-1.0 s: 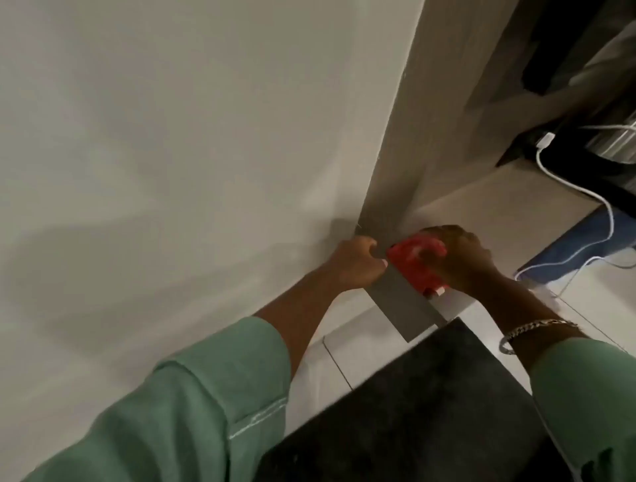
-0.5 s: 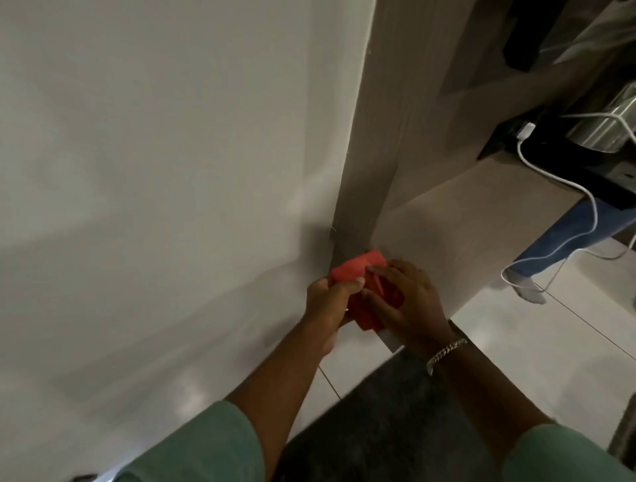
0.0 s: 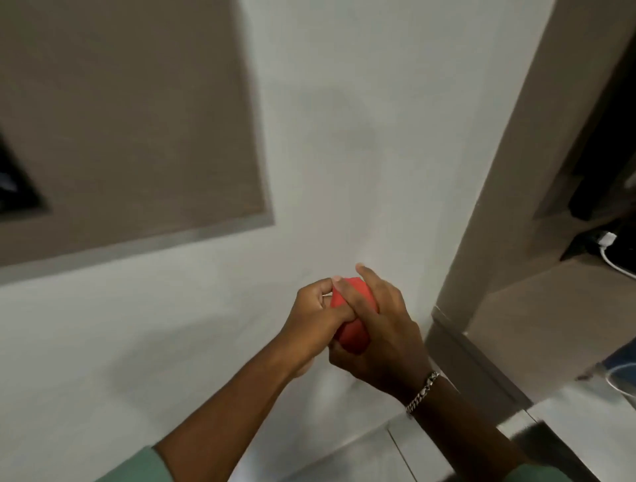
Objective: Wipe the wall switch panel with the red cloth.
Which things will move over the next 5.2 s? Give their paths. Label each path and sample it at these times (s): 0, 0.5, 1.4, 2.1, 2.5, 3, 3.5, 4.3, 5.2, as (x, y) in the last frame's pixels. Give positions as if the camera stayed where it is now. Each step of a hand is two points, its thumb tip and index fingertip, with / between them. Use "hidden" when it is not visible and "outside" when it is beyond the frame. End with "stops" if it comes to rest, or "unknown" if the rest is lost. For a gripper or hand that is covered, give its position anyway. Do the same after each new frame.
red cloth: (353, 312) outside outside outside outside outside outside outside outside
left hand: (364, 303)/(362, 286) outside outside outside outside outside outside outside outside
right hand: (329, 340)/(336, 279) outside outside outside outside outside outside outside outside

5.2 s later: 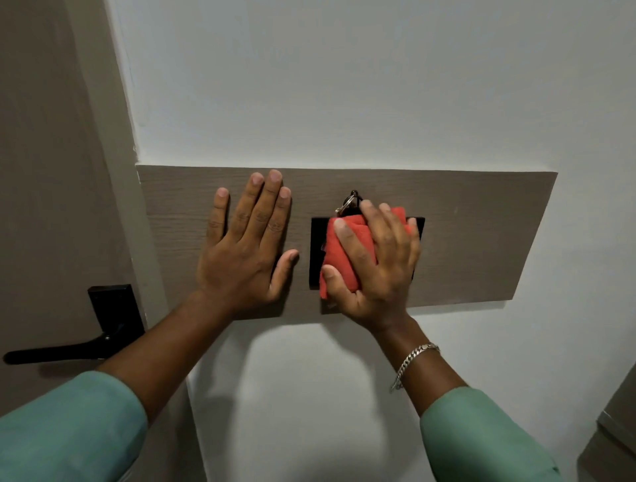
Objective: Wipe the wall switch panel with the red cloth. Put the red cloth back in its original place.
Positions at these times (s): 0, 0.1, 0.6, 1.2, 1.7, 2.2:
red cloth: (360, 250) (368, 252) (384, 240) (413, 254) (579, 301) outside
left hand: (291, 243)/(278, 184) (292, 243)/(279, 185) (292, 244)/(280, 186) (405, 246)/(384, 220) (565, 290)/(560, 287) outside
right hand: (327, 258)/(339, 218) (342, 247)/(360, 209) (370, 237)/(393, 198) (388, 269)/(432, 210) (575, 325)/(565, 306) outside

